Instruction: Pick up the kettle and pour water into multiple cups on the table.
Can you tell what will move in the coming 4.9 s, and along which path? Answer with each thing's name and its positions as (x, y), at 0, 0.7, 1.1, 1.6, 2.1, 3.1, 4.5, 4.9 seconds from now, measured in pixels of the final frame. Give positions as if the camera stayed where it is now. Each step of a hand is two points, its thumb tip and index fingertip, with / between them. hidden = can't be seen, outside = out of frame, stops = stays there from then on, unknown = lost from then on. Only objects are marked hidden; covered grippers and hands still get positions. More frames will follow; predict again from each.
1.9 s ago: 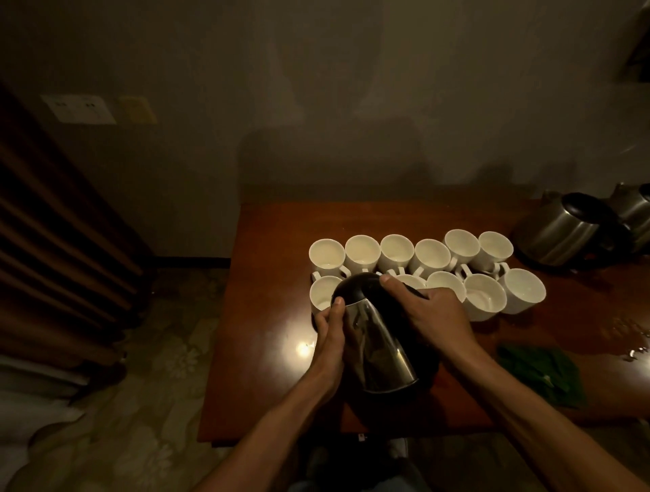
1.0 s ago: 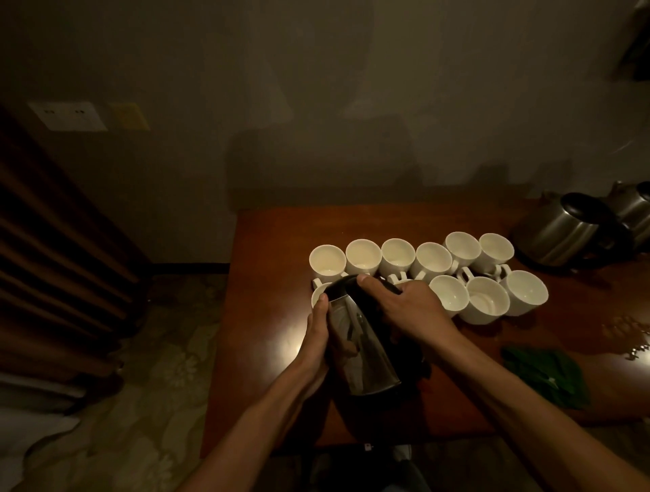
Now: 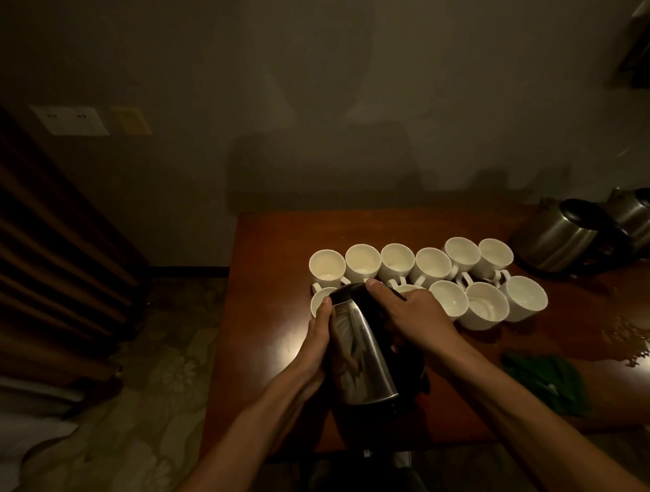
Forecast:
shiny steel kettle with black handle: (373, 350) (369, 354) (368, 353) (368, 351) (376, 346) (380, 348) (350, 356) (353, 349)
left hand: (335, 298)/(338, 307) (329, 300)/(343, 310) (339, 303)/(332, 312) (357, 311)/(341, 309) (365, 309)/(346, 303) (355, 292)/(354, 300) (337, 298)/(345, 308) (333, 297)/(343, 303)
right hand: (369, 277)/(380, 318) (371, 282)/(385, 324) (372, 283)/(383, 323) (379, 286)/(389, 328) (390, 283)/(399, 322) (383, 292)/(397, 322) (353, 297)/(360, 327) (351, 292)/(361, 320)

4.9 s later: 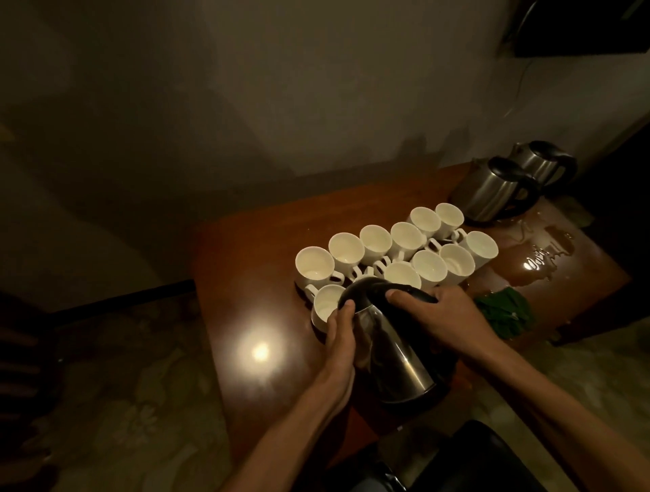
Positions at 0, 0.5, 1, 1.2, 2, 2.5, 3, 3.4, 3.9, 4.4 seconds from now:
shiny steel kettle with black handle: (396, 344) (389, 344) (390, 346) (392, 347) (443, 326) (498, 318) (514, 306) (524, 299) (530, 298) (532, 289)
left hand: (357, 298)/(352, 299) (352, 300)/(344, 299) (358, 299)/(344, 299) (365, 298)/(348, 299) (424, 270)/(387, 266) (460, 265)/(428, 255) (480, 257)/(453, 246) (492, 251)/(463, 236) (523, 250)/(482, 232) (521, 240)/(473, 228)
right hand: (389, 291)/(404, 315) (383, 291)/(397, 316) (391, 295)/(398, 319) (400, 300)/(403, 322) (469, 282)/(467, 307) (537, 280)/(540, 306) (558, 272)/(556, 297) (568, 267)/(570, 294) (580, 272)/(562, 299) (582, 262)/(565, 285)

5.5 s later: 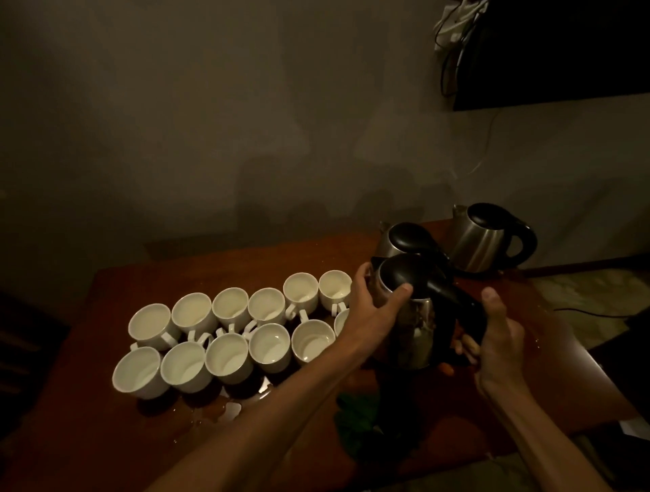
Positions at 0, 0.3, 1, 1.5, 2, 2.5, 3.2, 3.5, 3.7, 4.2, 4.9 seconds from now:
shiny steel kettle with black handle: (414, 314) (416, 304) (458, 319) (453, 327) (449, 326) (430, 320) (433, 321) (436, 324) (455, 325) (517, 314) (507, 297)
left hand: (413, 286)/(372, 259) (416, 276)/(381, 253) (466, 289)/(426, 264) (463, 304)/(423, 276) (458, 304)/(420, 275) (432, 296)/(407, 274) (440, 302)/(410, 276) (438, 308)/(414, 278) (457, 314)/(433, 280) (536, 301)/(499, 263) (534, 283)/(502, 249)
right hand: (490, 291)/(466, 330) (483, 279)/(467, 317) (532, 301)/(506, 337) (523, 312)/(495, 345) (515, 311)/(490, 345) (487, 299)/(478, 335) (490, 309)/(475, 335) (498, 313)/(479, 337) (524, 316)/(501, 342) (595, 311)/(557, 333) (575, 290)/(554, 315)

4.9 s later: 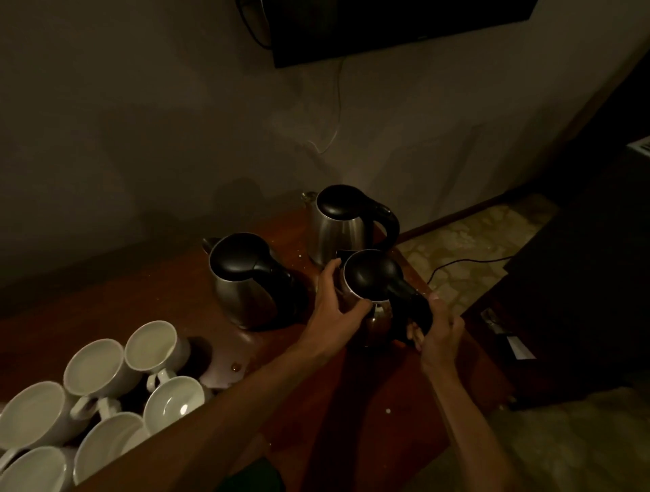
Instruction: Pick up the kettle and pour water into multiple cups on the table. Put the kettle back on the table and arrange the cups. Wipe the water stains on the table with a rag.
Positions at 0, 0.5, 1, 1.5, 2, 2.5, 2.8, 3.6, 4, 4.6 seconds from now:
green rag: (255, 479) (255, 479) (255, 479) (255, 479) (255, 479) (255, 479) (255, 479) (245, 481) (242, 478) (238, 465)
left hand: (382, 297)/(347, 252) (317, 322)/(317, 293) (204, 358)/(211, 329) (99, 481)/(107, 433) outside outside outside outside outside outside
right hand: (430, 291)/(425, 308) (433, 294)/(433, 295) (265, 314)/(282, 301) (133, 491)/(166, 415) outside/(148, 480) outside/(156, 491) outside outside outside outside

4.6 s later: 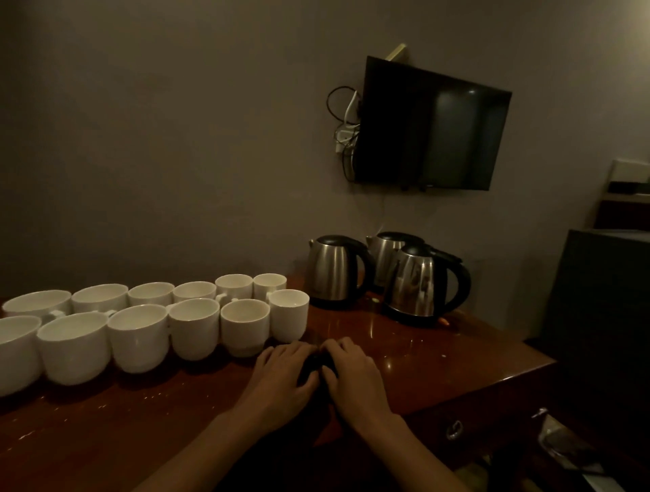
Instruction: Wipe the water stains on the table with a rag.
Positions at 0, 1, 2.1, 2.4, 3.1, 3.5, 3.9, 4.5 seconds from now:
green rag: (319, 371) (338, 374) (354, 369) (350, 357) (382, 298) (391, 288) (393, 277) (388, 347)
left hand: (320, 365)/(326, 346) (325, 356)/(327, 335) (348, 360)/(342, 350) (344, 323)/(345, 319) (355, 285)/(364, 277) (327, 255)/(336, 249) (331, 252)/(343, 248) (382, 321)/(372, 324)
right hand: (320, 363)/(315, 346) (320, 387)/(334, 337) (369, 339)/(363, 338) (377, 313)/(370, 311) (451, 239)/(442, 235) (479, 229)/(470, 225) (476, 246)/(467, 243) (408, 324)/(400, 322)

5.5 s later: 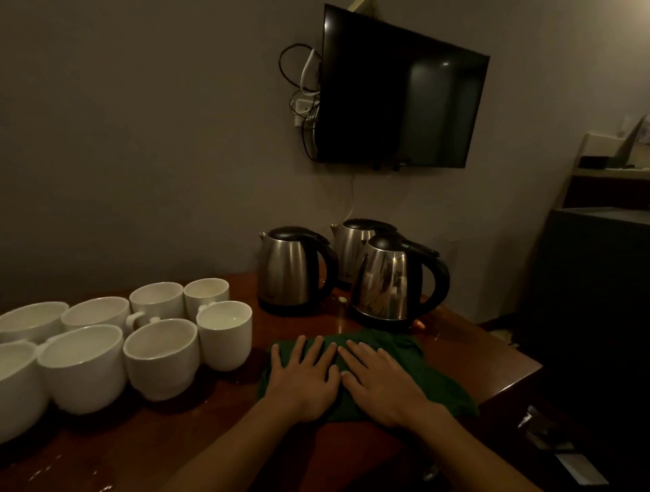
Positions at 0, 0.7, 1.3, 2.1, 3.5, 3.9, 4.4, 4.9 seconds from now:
green rag: (364, 375) (308, 437) (190, 473) outside outside outside outside outside
left hand: (337, 362)/(334, 337) (267, 424)/(265, 382) (125, 474)/(137, 416) outside outside outside outside outside
right hand: (341, 370)/(339, 341) (270, 447)/(269, 386) (131, 486)/(145, 422) outside outside outside outside outside

